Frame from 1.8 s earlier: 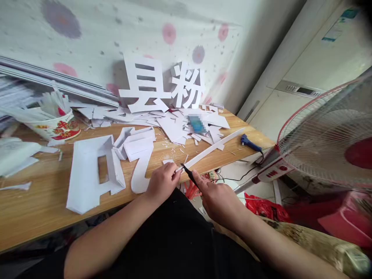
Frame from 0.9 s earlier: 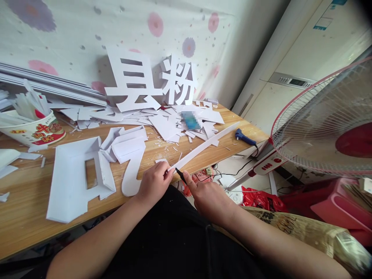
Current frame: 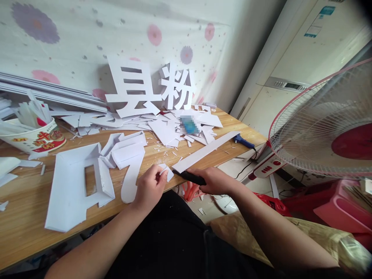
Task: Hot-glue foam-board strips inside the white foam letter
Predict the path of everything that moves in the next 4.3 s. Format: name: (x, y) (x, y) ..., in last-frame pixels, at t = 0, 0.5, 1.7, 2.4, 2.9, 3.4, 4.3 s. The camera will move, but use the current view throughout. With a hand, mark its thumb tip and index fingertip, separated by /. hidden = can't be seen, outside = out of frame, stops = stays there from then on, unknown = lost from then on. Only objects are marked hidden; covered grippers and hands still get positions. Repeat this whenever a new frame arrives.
black utility knife: (191, 177) (187, 171) (173, 152) stops
long white foam-board strip: (206, 150) (206, 150) (199, 138) (203, 138) stops
small white foam-board piece: (166, 171) (163, 173) (163, 178) (157, 165) (114, 131) (96, 139) (93, 136)
blue hot glue gun: (243, 141) (243, 141) (243, 141) (242, 129) (176, 129) (135, 135) (124, 160)
left hand: (165, 171)/(162, 179) (155, 170)/(156, 174) (161, 173)/(156, 181) (152, 162)/(149, 162) (109, 128)/(104, 133) (90, 131)/(83, 141) (82, 134)/(82, 138)
right hand: (203, 187)/(185, 172) (190, 178)/(177, 162) (204, 140)/(205, 136) (238, 134)/(232, 134) (174, 142)/(172, 144) (128, 144)/(134, 146) (116, 159)/(117, 156)

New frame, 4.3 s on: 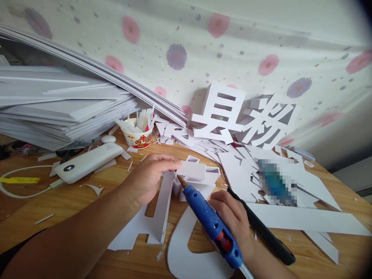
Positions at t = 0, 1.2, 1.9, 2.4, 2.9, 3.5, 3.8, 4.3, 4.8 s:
small white foam-board piece: (191, 170) (191, 167) (186, 164) hidden hidden (183, 165) stops
blue hot glue gun: (214, 225) (215, 221) (228, 224) (232, 223) (234, 222) (236, 221) (235, 214) (240, 213) (240, 213)
left hand: (183, 164)/(180, 168) (182, 162)/(177, 165) (177, 159)/(174, 157) unknown
right hand: (207, 220)/(205, 210) (209, 213)/(207, 210) (220, 211)/(215, 210) (224, 209)/(219, 210) (223, 208)/(219, 209) (221, 211)/(220, 212) (221, 206)/(223, 211) (224, 208)/(223, 209) (224, 208)/(225, 212)

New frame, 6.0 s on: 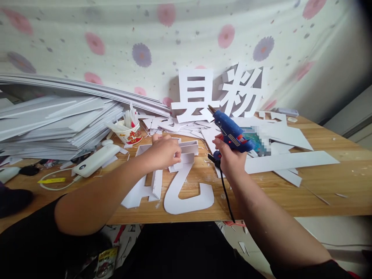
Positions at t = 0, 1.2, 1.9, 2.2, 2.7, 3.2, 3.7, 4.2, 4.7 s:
blue hot glue gun: (231, 131) (227, 132) (226, 133) (226, 133) (226, 134) (225, 134) (225, 135) (341, 158) (361, 174)
left hand: (178, 159)/(176, 163) (175, 164)/(173, 166) (175, 164)/(172, 166) (174, 164)/(171, 165) (174, 163)/(171, 165) (173, 163)/(171, 166) (174, 163)/(172, 166) (163, 147)/(163, 150) (166, 152)/(167, 155)
right hand: (215, 139)/(218, 139) (214, 140)/(215, 139) (212, 141)/(215, 140) (212, 141)/(215, 140) (212, 141)/(214, 141) (211, 141)/(214, 142) (209, 141)/(212, 142) (315, 161)/(320, 165) (357, 177)/(369, 174)

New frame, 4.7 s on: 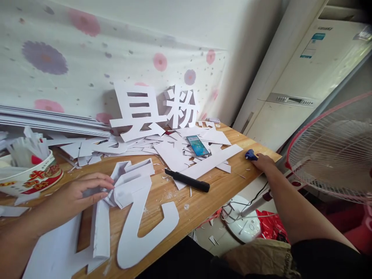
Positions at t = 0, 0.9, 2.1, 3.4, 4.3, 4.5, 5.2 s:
small white foam-board piece: (113, 196) (117, 202) stops
left hand: (109, 189)/(113, 191) (108, 205)/(106, 219) (110, 204)/(108, 219) (109, 205)/(109, 219) (110, 205)/(109, 218) (111, 205)/(112, 217) (110, 205)/(106, 219)
right hand: (251, 158)/(254, 155) (131, 203)/(134, 205) (128, 206)/(136, 207) (126, 201)/(130, 204) stops

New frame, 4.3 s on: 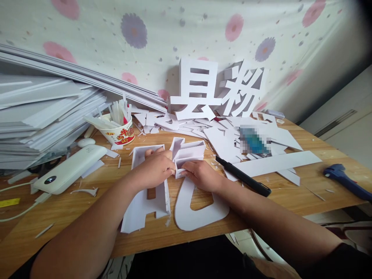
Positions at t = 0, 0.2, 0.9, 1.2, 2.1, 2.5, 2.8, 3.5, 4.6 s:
left hand: (171, 169)/(170, 180) (172, 169)/(172, 180) (172, 169)/(168, 179) (172, 169)/(169, 179) (171, 158)/(174, 162) (171, 166)/(176, 170) (171, 167)/(176, 171) (171, 166)/(177, 171) (165, 147)/(160, 154)
right hand: (182, 173)/(186, 177) (181, 172)/(185, 176) (182, 172)/(185, 175) (182, 173)/(184, 174) (184, 170)/(181, 167) (187, 169)/(182, 171) (188, 170)/(182, 172) (188, 170)/(182, 170) (268, 142)/(263, 141)

